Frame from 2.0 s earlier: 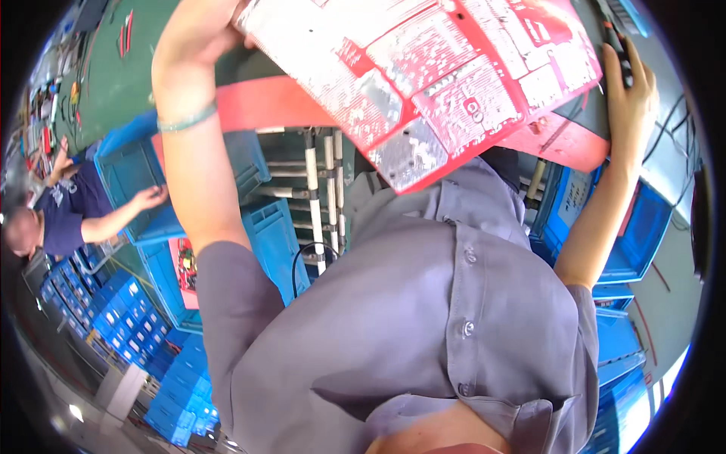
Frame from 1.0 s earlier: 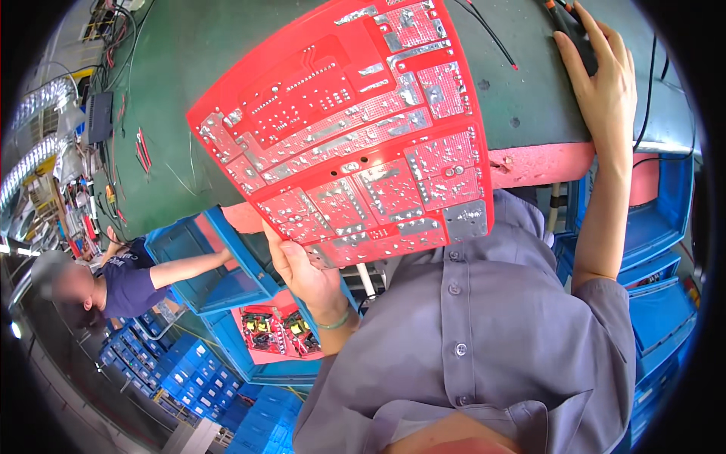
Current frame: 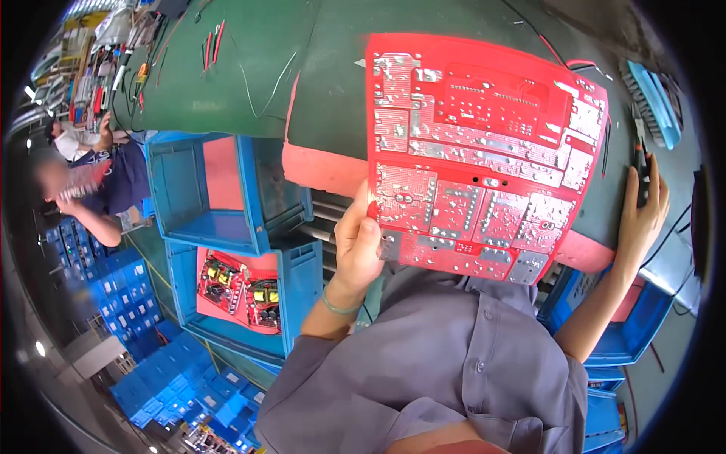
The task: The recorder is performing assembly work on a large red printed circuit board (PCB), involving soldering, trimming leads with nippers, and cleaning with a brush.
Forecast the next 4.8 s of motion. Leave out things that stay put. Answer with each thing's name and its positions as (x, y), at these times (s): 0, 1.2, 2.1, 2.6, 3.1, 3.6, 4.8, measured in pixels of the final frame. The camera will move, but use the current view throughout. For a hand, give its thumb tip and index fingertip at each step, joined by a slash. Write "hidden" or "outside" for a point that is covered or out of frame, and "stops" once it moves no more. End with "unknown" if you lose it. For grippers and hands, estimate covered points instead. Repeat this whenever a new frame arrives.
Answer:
large red circuit board: (482, 162) (483, 158) (499, 155) (501, 155) (496, 155) (491, 155) (493, 147)
black and orange nippers: (641, 153) (643, 155) (642, 155) (664, 202) (543, 162) (533, 165) (589, 94)
left hand: (369, 220)/(376, 168) (370, 228)/(381, 170) (394, 225)/(399, 171) (404, 223)/(405, 169) unknown
right hand: (636, 170)/(650, 153) (639, 169)/(653, 152) (635, 167)/(651, 150) (643, 211)/(670, 184) (568, 211)/(569, 143) (549, 221)/(560, 159) (594, 149)/(599, 85)

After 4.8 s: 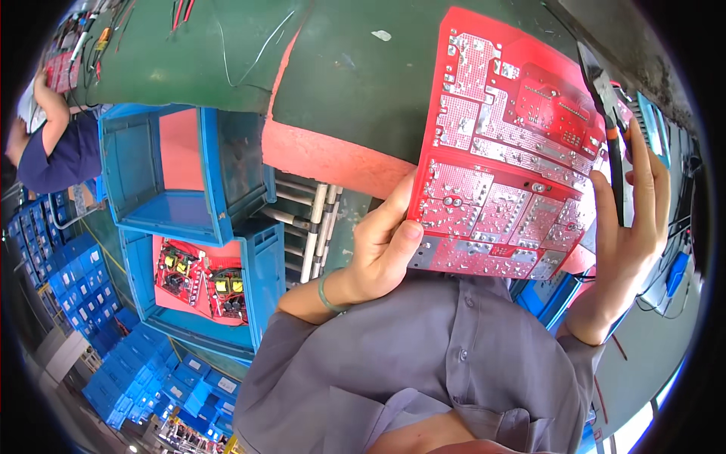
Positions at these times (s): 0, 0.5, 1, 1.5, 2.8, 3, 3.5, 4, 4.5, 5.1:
large red circuit board: (516, 157) (511, 163) (501, 162) (496, 161) (494, 160) (502, 161) (507, 154) (498, 159) (498, 156) (496, 153)
black and orange nippers: (613, 125) (633, 163) (570, 157) (569, 158) (613, 171) (609, 154) (619, 156) (624, 160) (609, 172) (596, 156)
left hand: (417, 227)/(424, 165) (403, 226)/(409, 173) (391, 228)/(397, 175) (388, 226)/(386, 168) (385, 227)/(384, 169) (388, 218)/(392, 159) (368, 157)/(385, 111) (346, 147)/(383, 108) (368, 160)/(384, 111) (358, 160)/(377, 109)
right hand: (604, 173)/(626, 122) (597, 205)/(641, 161) (585, 204)/(610, 144) (587, 203)/(605, 146) (617, 210)/(648, 163) (617, 201)/(642, 149) (616, 201)/(642, 152) (623, 202)/(644, 160) (609, 222)/(636, 168) (605, 199)/(616, 151)

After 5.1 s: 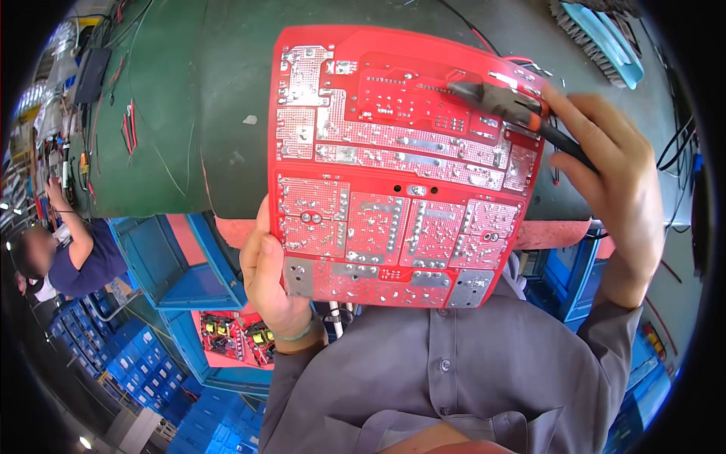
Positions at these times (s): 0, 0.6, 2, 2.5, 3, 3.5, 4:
large red circuit board: (403, 168) (398, 167) (399, 200) (404, 199) (409, 198) (405, 204) (402, 210)
black and orange nippers: (531, 113) (475, 94) (551, 190) (507, 247) (504, 244) (547, 260) (528, 272)
left hand: (259, 239)/(272, 182) (274, 237)/(293, 179) (264, 243)/(291, 192) (340, 284)/(349, 275) (375, 283)/(388, 281) (426, 299)/(433, 291) (431, 291)/(441, 292)
right hand: (561, 161)/(555, 94) (532, 141)/(506, 67) (556, 227)/(563, 182) (531, 274)/(530, 230) (530, 274)/(523, 231) (554, 288)/(569, 249) (542, 300)/(552, 263)

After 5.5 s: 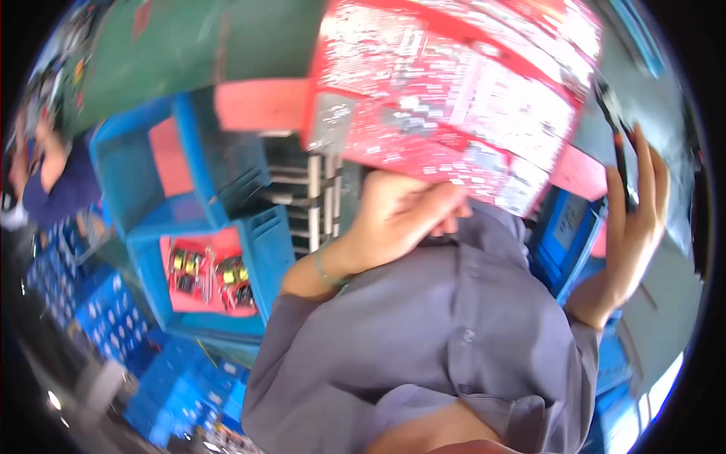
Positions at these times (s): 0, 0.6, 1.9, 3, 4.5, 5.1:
large red circuit board: (454, 79) (441, 64) (437, 62) (409, 84) (417, 80) (413, 79)
black and orange nippers: (619, 131) (587, 171) (594, 143) (585, 138) (555, 122) (551, 108)
left hand: (454, 185)/(462, 196) (426, 187)/(441, 190) (427, 192)/(438, 194) (437, 231)/(448, 209) (337, 155)/(315, 107) (335, 163)/(310, 113)
right hand: (609, 167)/(627, 130) (590, 210)/(615, 163) (604, 188)/(625, 138) (581, 194)/(609, 128) (555, 194)/(584, 116) (558, 181)/(579, 104)

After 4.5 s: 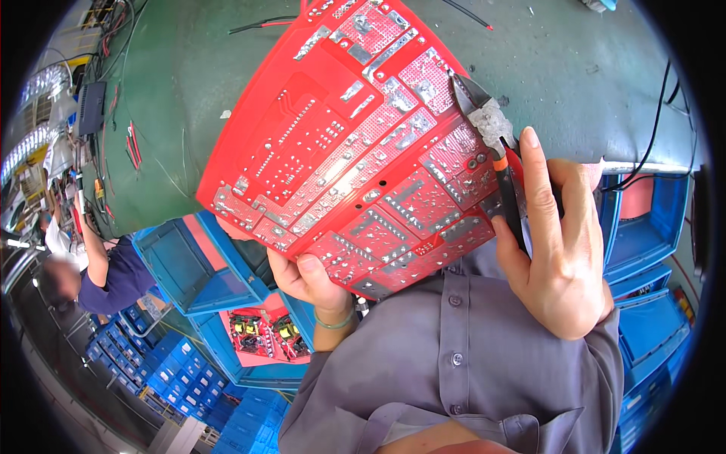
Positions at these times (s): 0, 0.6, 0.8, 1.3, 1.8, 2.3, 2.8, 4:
large red circuit board: (357, 159) (350, 163) (349, 159) (351, 162) (358, 161) (360, 161) (361, 162) (378, 161)
black and orange nippers: (501, 150) (492, 138) (492, 132) (495, 135) (568, 80) (572, 58) (553, 116) (567, 32)
left hand: (301, 261)/(283, 216) (299, 270)/(280, 224) (302, 274)/(276, 223) (299, 278)/(272, 221) (301, 262)/(276, 213) (304, 264)/(272, 224) (300, 262)/(275, 217) (307, 257)/(291, 212)
right hand: (528, 223)/(527, 135) (528, 207)/(515, 124) (531, 205)/(520, 120) (511, 188)/(521, 122) (578, 116)/(585, 70) (572, 80)/(581, 37) (574, 166)/(573, 100) (580, 77)/(582, 31)

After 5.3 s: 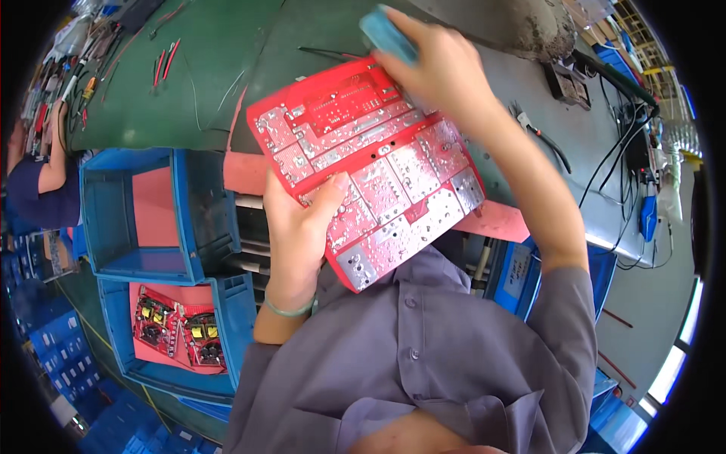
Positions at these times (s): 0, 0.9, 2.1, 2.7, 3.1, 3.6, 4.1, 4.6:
large red circuit board: (369, 165) (370, 155) (372, 166) (375, 147) (361, 138) (368, 138) (367, 157) (373, 155)
light blue scrub brush: (397, 48) (488, 172) (468, 171) (403, 218) (363, 233) (358, 230) (403, 91) (396, 204)
left hand: (343, 174)/(316, 137) (345, 168)/(278, 112) (281, 134)/(295, 94) (264, 149)/(292, 101) (250, 157)/(290, 105) (254, 162)/(297, 112) (295, 147)/(296, 114) (284, 155)/(286, 121)
right hand: (403, 74)/(407, 24) (484, 189)/(491, 135) (476, 199)/(469, 156) (438, 226)/(417, 191) (408, 225)/(368, 190) (400, 240)/(346, 223) (428, 136)/(403, 85) (418, 227)/(390, 197)

